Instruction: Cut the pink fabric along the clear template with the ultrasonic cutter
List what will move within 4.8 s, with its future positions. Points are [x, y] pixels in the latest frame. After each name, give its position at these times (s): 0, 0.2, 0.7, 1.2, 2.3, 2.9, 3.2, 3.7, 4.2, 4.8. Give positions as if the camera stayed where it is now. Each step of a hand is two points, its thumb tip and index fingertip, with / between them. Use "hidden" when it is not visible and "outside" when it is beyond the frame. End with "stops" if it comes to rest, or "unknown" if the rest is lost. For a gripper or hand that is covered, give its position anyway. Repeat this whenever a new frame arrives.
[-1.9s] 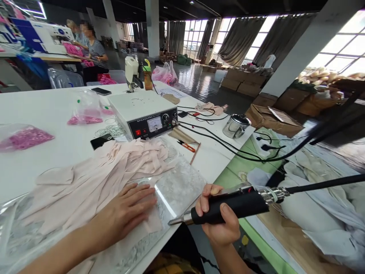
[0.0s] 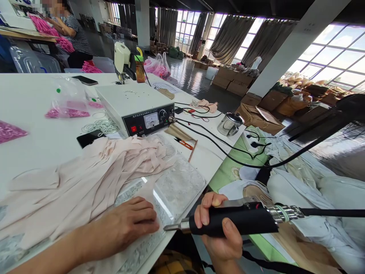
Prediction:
black handheld ultrasonic cutter: [237, 221] [237, 220] [239, 222] [237, 224] [238, 230] [240, 233] [242, 232] [237, 226] [227, 223] [235, 226]
pale pink fabric piece: [108, 253] [108, 254] [107, 259] [107, 260] [113, 261] [140, 243] [140, 246] [137, 248] [143, 243] [146, 242]
left hand: [151, 228]/[160, 234] [152, 228]/[159, 235] [151, 227]/[161, 236] [151, 228]/[161, 236] [149, 228]/[160, 235] [142, 225]/[163, 232] [140, 227]/[163, 230] stops
right hand: [226, 218]/[215, 206] [227, 217]/[214, 207] [230, 220]/[217, 209] [226, 221]/[213, 209] [220, 228]/[211, 220] [216, 234]/[209, 219] [217, 233]/[210, 221] [217, 225]/[208, 212] [203, 222]/[199, 211] [207, 227]/[202, 213]

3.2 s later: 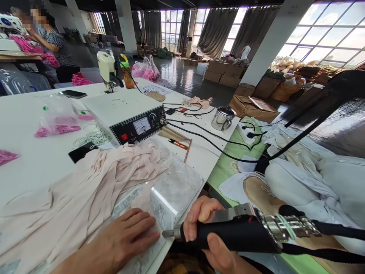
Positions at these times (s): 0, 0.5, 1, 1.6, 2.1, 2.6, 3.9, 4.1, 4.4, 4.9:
black handheld ultrasonic cutter: [234, 233] [227, 228] [221, 224] [226, 227] [217, 218] [219, 218] [225, 231] [218, 225] [206, 217] [204, 213]
pale pink fabric piece: [140, 257] [137, 260] [143, 254] [145, 252] [147, 244] [143, 247] [134, 258] [126, 267] [126, 268] [131, 261]
left hand: [139, 238]/[162, 237] [139, 240]/[161, 240] [136, 237]/[162, 237] [137, 240]/[160, 236] [139, 242]/[160, 237] [138, 240]/[160, 236] [128, 238]/[155, 231] [137, 240]/[154, 232] [140, 240]/[153, 233] [136, 237]/[155, 231]
right hand: [210, 237]/[203, 224] [208, 228]/[199, 216] [195, 227]/[193, 215] [198, 232]/[194, 217] [188, 222]/[188, 207] [191, 222]/[189, 210] [205, 226]/[194, 222] unknown

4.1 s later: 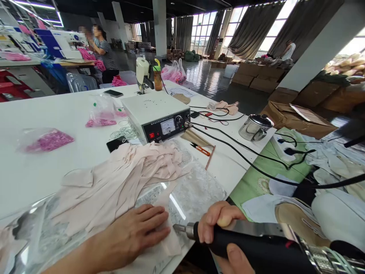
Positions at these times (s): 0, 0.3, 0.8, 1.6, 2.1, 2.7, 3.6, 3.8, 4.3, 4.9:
black handheld ultrasonic cutter: [252, 252] [239, 238] [236, 232] [243, 228] [240, 239] [244, 245] [249, 257] [245, 257] [246, 261] [248, 261]
pale pink fabric piece: [145, 257] [145, 258] [150, 253] [157, 245] [154, 235] [149, 240] [152, 238] [151, 239] [151, 240] [153, 243]
left hand: [156, 235]/[171, 232] [159, 236]/[171, 232] [156, 232]/[172, 232] [146, 228]/[171, 229] [164, 209]/[179, 201] [168, 218]/[169, 205] [161, 221]/[165, 211] [164, 226]/[167, 211] [165, 226]/[167, 210] [170, 224]/[169, 211]

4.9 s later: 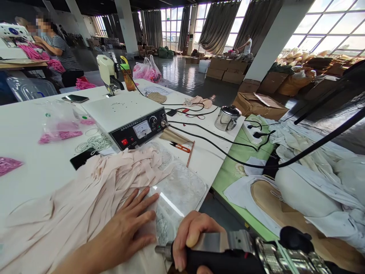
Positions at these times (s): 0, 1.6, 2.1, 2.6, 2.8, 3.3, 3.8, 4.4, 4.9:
black handheld ultrasonic cutter: [222, 259] hidden [210, 214] [211, 208] [211, 206] [206, 205] [207, 196] [207, 195] [227, 192]
pale pink fabric piece: [137, 263] [136, 259] [136, 257] [138, 253] [139, 253] [140, 252] [138, 253] [137, 256] [133, 272]
left hand: [154, 235]/[153, 221] [154, 239]/[154, 222] [153, 239]/[155, 219] [155, 237]/[152, 221] [155, 237]/[152, 221] [155, 238]/[153, 221] [154, 237]/[151, 222] [154, 239]/[153, 221] [136, 231]/[135, 232]

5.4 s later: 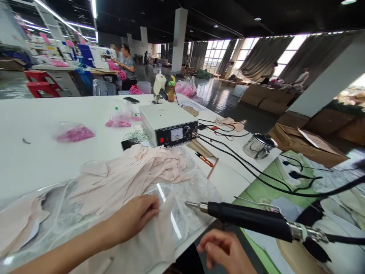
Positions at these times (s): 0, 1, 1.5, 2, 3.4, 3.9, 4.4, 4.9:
pale pink fabric piece: [137, 245] [64, 265] outside outside outside [12, 272] [22, 235] [24, 218]
left hand: [156, 207]/[152, 215] outside outside outside outside outside outside [99, 181]/[102, 172]
right hand: [204, 237]/[197, 233] outside outside outside outside [2, 236]/[4, 241] unknown

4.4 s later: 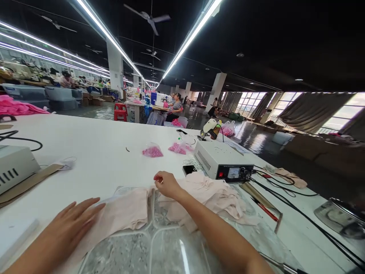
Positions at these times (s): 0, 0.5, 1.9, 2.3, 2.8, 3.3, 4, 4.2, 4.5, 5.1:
black handheld ultrasonic cutter: [297, 270] [297, 270] [297, 270] [297, 270] [297, 270] [297, 270] outside outside outside outside
pale pink fabric piece: [117, 215] [121, 201] [121, 201] [121, 201] [121, 201] [121, 201] hidden hidden hidden hidden
pale pink fabric piece: hidden [187, 194] [194, 189] [194, 262] [203, 256] [205, 242] [207, 241] stops
left hand: [89, 219]/[102, 208] [176, 191]/[177, 185] [188, 203]/[186, 206] unknown

